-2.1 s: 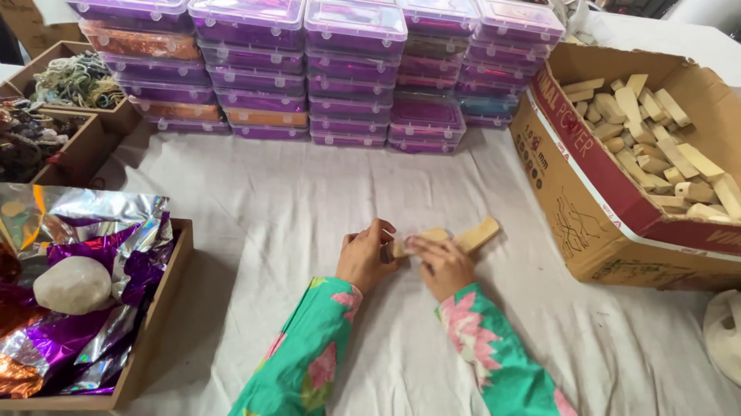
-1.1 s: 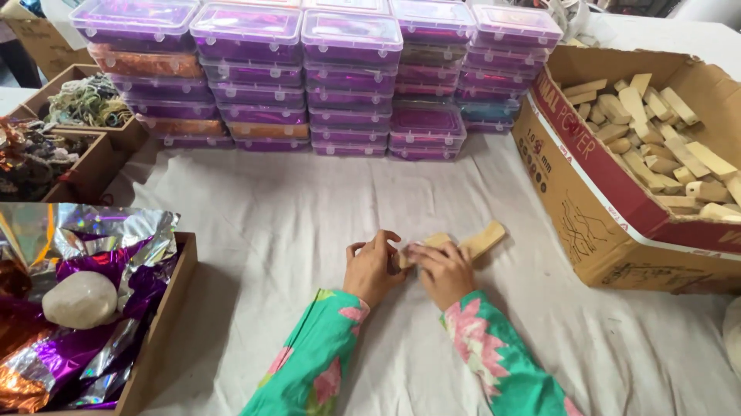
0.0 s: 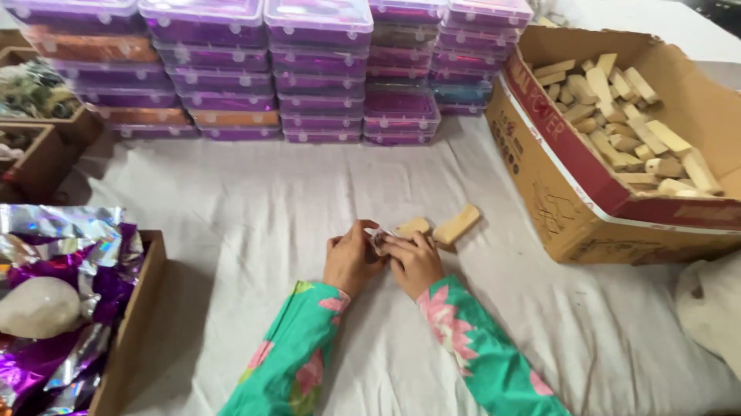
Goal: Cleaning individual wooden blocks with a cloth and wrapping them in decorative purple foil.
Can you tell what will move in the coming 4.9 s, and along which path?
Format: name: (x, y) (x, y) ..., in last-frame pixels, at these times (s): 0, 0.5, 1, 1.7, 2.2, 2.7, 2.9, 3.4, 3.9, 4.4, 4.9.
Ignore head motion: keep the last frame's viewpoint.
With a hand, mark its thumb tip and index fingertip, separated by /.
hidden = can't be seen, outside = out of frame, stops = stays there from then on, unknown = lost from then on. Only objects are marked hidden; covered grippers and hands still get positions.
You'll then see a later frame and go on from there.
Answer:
small white cloth: (377, 239) (396, 242) (412, 228) (418, 224) (418, 225) (412, 229) (406, 229) (408, 232) (410, 232) (420, 225) (420, 225)
right hand: (399, 259)/(386, 245) (405, 258)/(394, 248) (421, 246)/(408, 233) (427, 243)/(415, 228) (428, 243)/(417, 229) (422, 245)/(408, 231) (418, 247)/(406, 232) (419, 248)/(406, 234) (418, 247)/(408, 233) (430, 243)/(417, 227) (430, 241)/(417, 226)

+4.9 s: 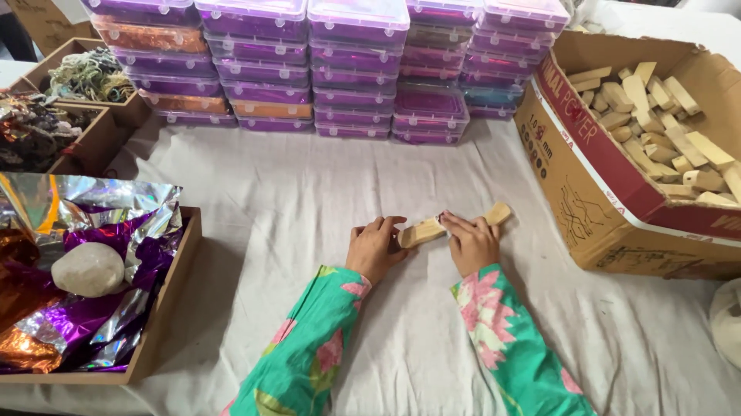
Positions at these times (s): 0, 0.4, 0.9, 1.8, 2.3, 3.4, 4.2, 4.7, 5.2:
small white cloth: (441, 220) (428, 223) (429, 220) (408, 237) (404, 236) (436, 219) (421, 227) (430, 224) (441, 219)
left hand: (410, 253)/(403, 221) (410, 253)/(404, 221) (407, 252)/(404, 222) (405, 252)/(403, 227) (406, 252)/(402, 226) (411, 248)/(400, 232) (401, 242)/(386, 204) (398, 246)/(388, 203) (399, 250)/(399, 212)
right hand: (450, 236)/(438, 220) (437, 241)/(426, 226) (439, 238)/(426, 224) (424, 248)/(412, 236) (418, 244)/(408, 234) (443, 234)/(435, 221) (434, 244)/(420, 226) (440, 238)/(427, 224) (449, 235)/(438, 219)

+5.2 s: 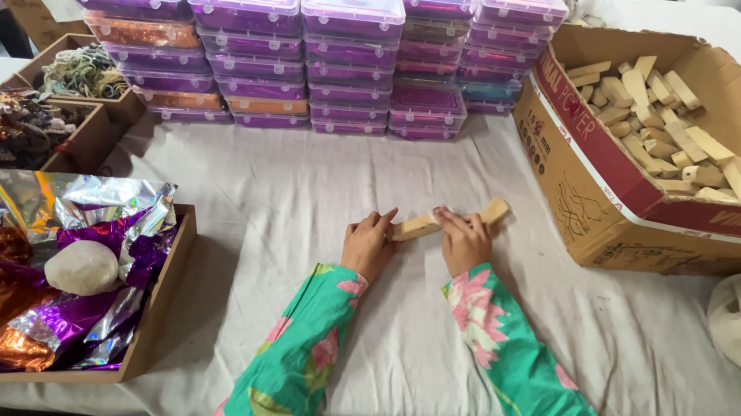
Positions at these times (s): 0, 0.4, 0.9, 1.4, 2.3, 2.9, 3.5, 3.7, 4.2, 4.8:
small white cloth: (438, 214) (434, 214) (434, 212) (429, 215) (414, 223) (436, 211) (433, 214) (399, 235) (401, 235) (405, 233)
left hand: (395, 246)/(395, 207) (399, 242)/(401, 221) (402, 242)/(399, 224) (402, 243)/(398, 228) (402, 243)/(396, 228) (402, 239)/(399, 226) (405, 245)/(396, 211) (402, 247)/(397, 210) (405, 248)/(398, 209) (414, 247)/(395, 218)
right hand: (445, 230)/(434, 214) (443, 230)/(430, 216) (448, 231)/(432, 215) (442, 233)/(427, 217) (428, 239)/(414, 224) (447, 232)/(434, 213) (442, 233)/(429, 218) (418, 249)/(405, 238) (417, 249)/(403, 238) (425, 246)/(411, 230)

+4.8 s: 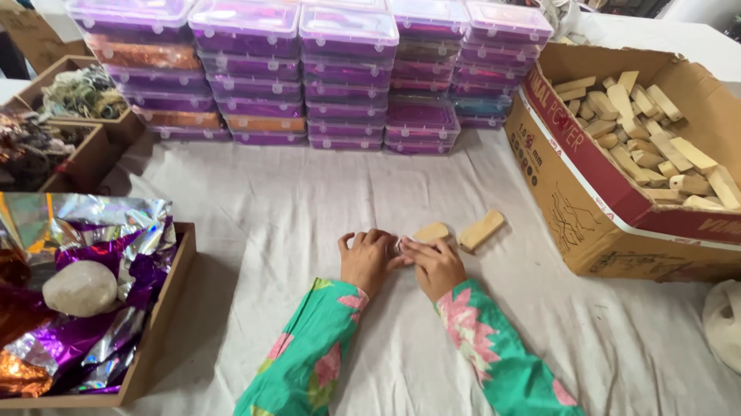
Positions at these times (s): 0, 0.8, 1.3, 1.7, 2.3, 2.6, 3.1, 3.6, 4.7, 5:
light wooden block: (426, 237) (419, 239) (422, 239) (423, 238) (426, 241) (421, 242) (417, 245) (414, 244) (417, 250) (417, 251)
light wooden block: (480, 230) (480, 230) (480, 230) (480, 230) (480, 230) (480, 230) (483, 229) (475, 217) (416, 238) (417, 238)
small white cloth: (401, 245) (429, 226) (438, 225) (413, 235) (430, 230) (535, 203) (527, 251) stops
left hand: (410, 259)/(391, 231) (401, 256)/(395, 239) (399, 257)/(396, 238) (397, 254)/(392, 230) (398, 255)/(392, 229) (395, 238)/(391, 232) (386, 233)/(389, 227) (396, 238)/(392, 217) (394, 253)/(391, 222) (393, 253)/(385, 223)
right hand: (421, 258)/(407, 243) (438, 245)/(423, 228) (445, 243)/(431, 227) (425, 253)/(410, 238) (439, 245)/(427, 229) (534, 219)/(531, 201) (460, 247)/(472, 224) (509, 217)/(506, 211) (442, 253)/(442, 222) (441, 252)/(442, 223)

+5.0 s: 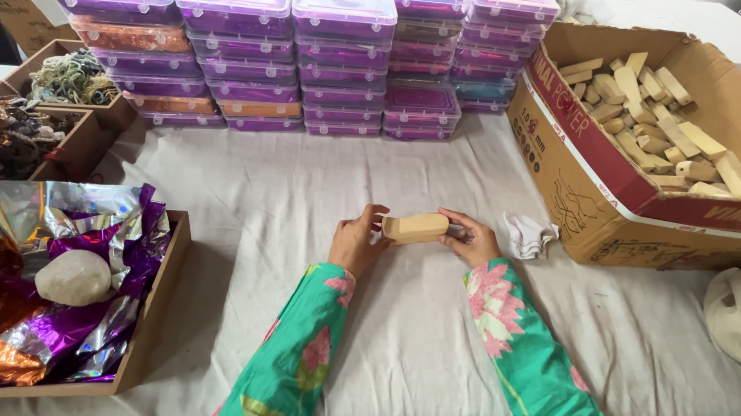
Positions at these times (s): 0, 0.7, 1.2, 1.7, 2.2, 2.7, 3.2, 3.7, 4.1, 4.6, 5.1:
light wooden block: (416, 225) (416, 227) (415, 227) (415, 225) (415, 226) (417, 225) (400, 226) (406, 218) (416, 218) (412, 222) (411, 224)
purple and silver foil sheet: hidden hidden hidden hidden hidden hidden hidden hidden (0, 300) (21, 265) (2, 256)
left hand: (392, 241)/(383, 211) (390, 246)/(382, 205) (388, 241)/(380, 215) (389, 239)/(377, 207) (389, 238)/(378, 206) (390, 236)/(379, 206) (392, 239)/(372, 200) outside outside outside outside
right hand: (441, 240)/(442, 210) (440, 243)/(442, 209) (441, 242)/(441, 211) (440, 242)/(442, 211) (440, 242)/(443, 212) (439, 241)/(445, 207) (439, 229)/(458, 187) (426, 225)/(439, 193) (435, 221)/(442, 207) (435, 223)/(435, 212) (435, 225)/(434, 210)

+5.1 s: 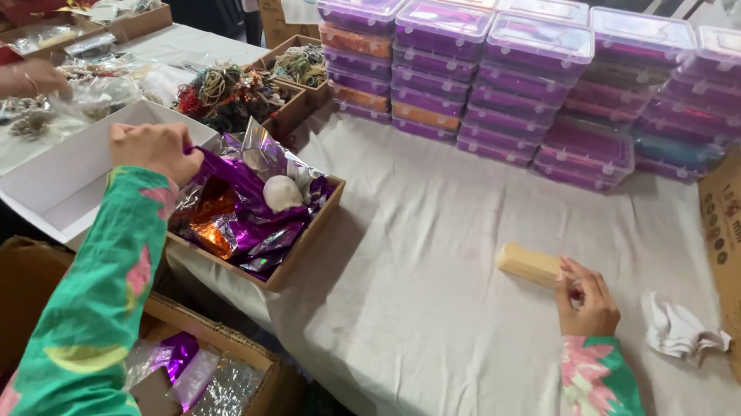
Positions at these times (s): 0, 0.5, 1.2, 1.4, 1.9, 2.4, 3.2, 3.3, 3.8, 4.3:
light wooden block: (537, 260) (541, 264) (574, 260) (574, 260) (574, 260) hidden hidden hidden hidden hidden
purple and silver foil sheet: (229, 176) (162, 110) (518, 216) (532, 222) (568, 234) (561, 241) (570, 237) (578, 241) (586, 257) (573, 228)
left hand: (199, 151)/(183, 152) (123, 94)/(113, 94) (533, 279)/(539, 264) (533, 291)/(537, 282) (524, 299)/(540, 297) (550, 284)/(541, 248) (554, 297)/(551, 277) (547, 269)/(550, 255) (530, 249)/(528, 238) (524, 248)/(507, 221)
right hand: (562, 275)/(565, 259) (563, 276)/(566, 261) (575, 271)/(577, 253) (572, 268)/(581, 249) (573, 268)/(607, 244) (619, 270)/(606, 255) (590, 287)/(617, 249) (593, 290)/(624, 247) (629, 299)/(668, 249) (613, 289)/(644, 246)

